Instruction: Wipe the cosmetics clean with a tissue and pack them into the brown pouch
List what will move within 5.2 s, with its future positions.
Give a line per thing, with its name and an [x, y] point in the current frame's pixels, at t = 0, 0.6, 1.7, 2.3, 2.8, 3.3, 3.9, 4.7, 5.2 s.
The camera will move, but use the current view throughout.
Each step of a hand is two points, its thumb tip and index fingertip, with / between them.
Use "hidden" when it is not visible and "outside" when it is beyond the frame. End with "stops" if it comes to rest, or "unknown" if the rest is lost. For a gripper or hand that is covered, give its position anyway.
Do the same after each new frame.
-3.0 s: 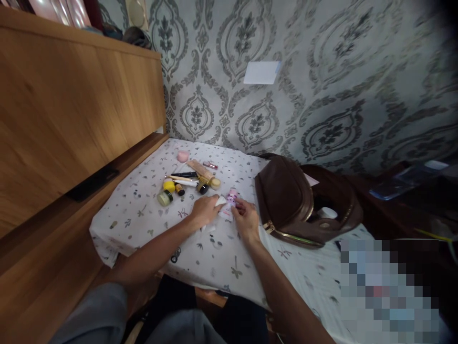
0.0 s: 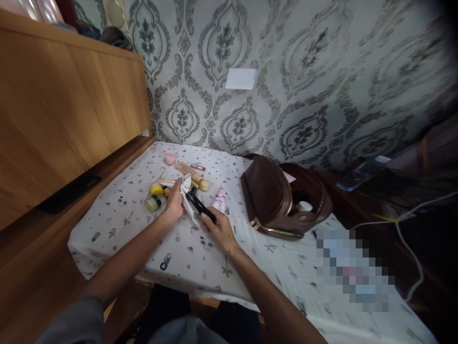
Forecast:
white tissue: [187, 191] [199, 197] [206, 191] [206, 194] [206, 209] [198, 204] [201, 204] [221, 201] [280, 213]
black cosmetic tube: [200, 205] [210, 198] [207, 209] [199, 208] [206, 206] [213, 205] [216, 203] [230, 220] [388, 219]
left hand: [182, 175]/[184, 183] [204, 193]/[202, 177] [200, 184]/[200, 183] [205, 192]/[203, 187] [211, 218]/[213, 210] [198, 211]/[202, 203] [201, 206]/[205, 199] [228, 187]/[213, 198] [285, 203]/[289, 197]
right hand: [201, 213]/[200, 216] [208, 207]/[208, 210] [202, 213]/[203, 216] [196, 219]/[199, 217] [212, 207]/[208, 203] unknown

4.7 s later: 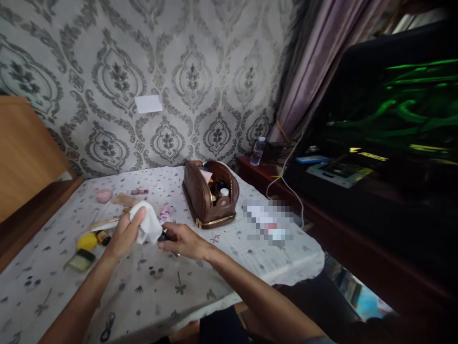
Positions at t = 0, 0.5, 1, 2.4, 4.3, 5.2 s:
white tissue: [147, 223] [198, 210] hidden hidden hidden hidden
black cosmetic tube: [164, 236] [249, 185] hidden hidden hidden hidden
left hand: [146, 207]/[141, 223] [198, 200]/[203, 193] [196, 204]/[211, 195] stops
right hand: [155, 245]/[160, 239] [246, 184]/[235, 187] unknown

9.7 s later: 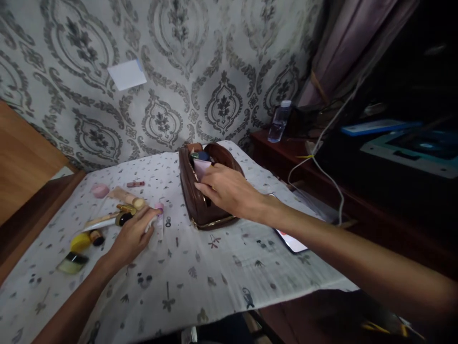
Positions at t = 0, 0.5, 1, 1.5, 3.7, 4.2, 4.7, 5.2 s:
white tissue: [150, 224] [128, 235] [116, 247] [121, 253] [102, 228] [128, 227] [132, 250] [128, 256]
slim beige tube with silver cap: [100, 219] [100, 219] [100, 219] [100, 219] [118, 237] [123, 250] [112, 274] [104, 283]
left hand: [152, 223]/[163, 214] [123, 237]/[136, 230] [110, 250]/[121, 242] [113, 251]/[124, 242] [115, 216]/[132, 210] [114, 216]/[126, 219] [129, 240]/[138, 236] [125, 241]/[137, 230]
right hand: [197, 185]/[205, 194] [159, 230]/[157, 237] [128, 213]/[124, 214] [108, 224]/[110, 221] [114, 252]/[125, 242] [111, 259]/[121, 247] [123, 244]/[137, 245] [114, 261]/[125, 254]

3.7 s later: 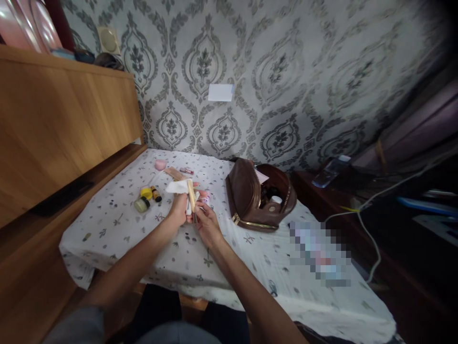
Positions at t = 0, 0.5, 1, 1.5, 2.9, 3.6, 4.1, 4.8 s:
white tissue: [178, 188] [201, 195] [196, 213] [190, 216] [227, 203] [245, 206] [245, 205] [197, 217]
slim beige tube with silver cap: [192, 199] [190, 209] [178, 222] [173, 225] [287, 191] [266, 182] hidden hidden
left hand: [192, 184]/[200, 186] [199, 183]/[197, 189] [201, 204]/[198, 206] [197, 203]/[197, 202] [234, 197]/[236, 190] [244, 196]/[260, 189] [241, 197]/[261, 189] [192, 217]/[202, 215]
right hand: [195, 206]/[194, 204] [188, 210]/[189, 207] [200, 203]/[201, 211] [194, 212]/[194, 212] [330, 190]/[321, 186] [277, 185]/[269, 176] [265, 181]/[257, 179] [240, 202]/[231, 202]

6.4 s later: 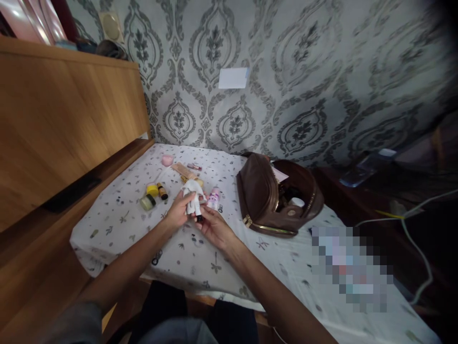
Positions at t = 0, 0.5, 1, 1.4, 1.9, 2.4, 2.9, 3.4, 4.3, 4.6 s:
white tissue: [192, 190] [182, 186] [182, 196] [201, 208] [200, 206] [190, 193] [193, 198] [187, 193] [247, 217] [277, 205]
white tube with black cap: [197, 206] [191, 200] [197, 191] [203, 188] [200, 190] [199, 200] [200, 209] [195, 203] [267, 223] [356, 195]
left hand: [196, 190]/[195, 189] [186, 186]/[183, 178] [182, 193]/[180, 186] [201, 210]/[206, 194] [208, 203]/[206, 198] [193, 186]/[191, 188] [206, 199]/[201, 199] [198, 191]/[192, 191] [260, 218]/[256, 221] [280, 204]/[287, 197]
right hand: [198, 208]/[195, 207] [196, 213]/[198, 211] [206, 204]/[207, 203] [206, 204]/[207, 204] [207, 202]/[209, 203] [204, 207]/[203, 207] [203, 208]/[202, 211] [198, 212]/[203, 211] [295, 215]/[284, 220] [427, 190]/[403, 199]

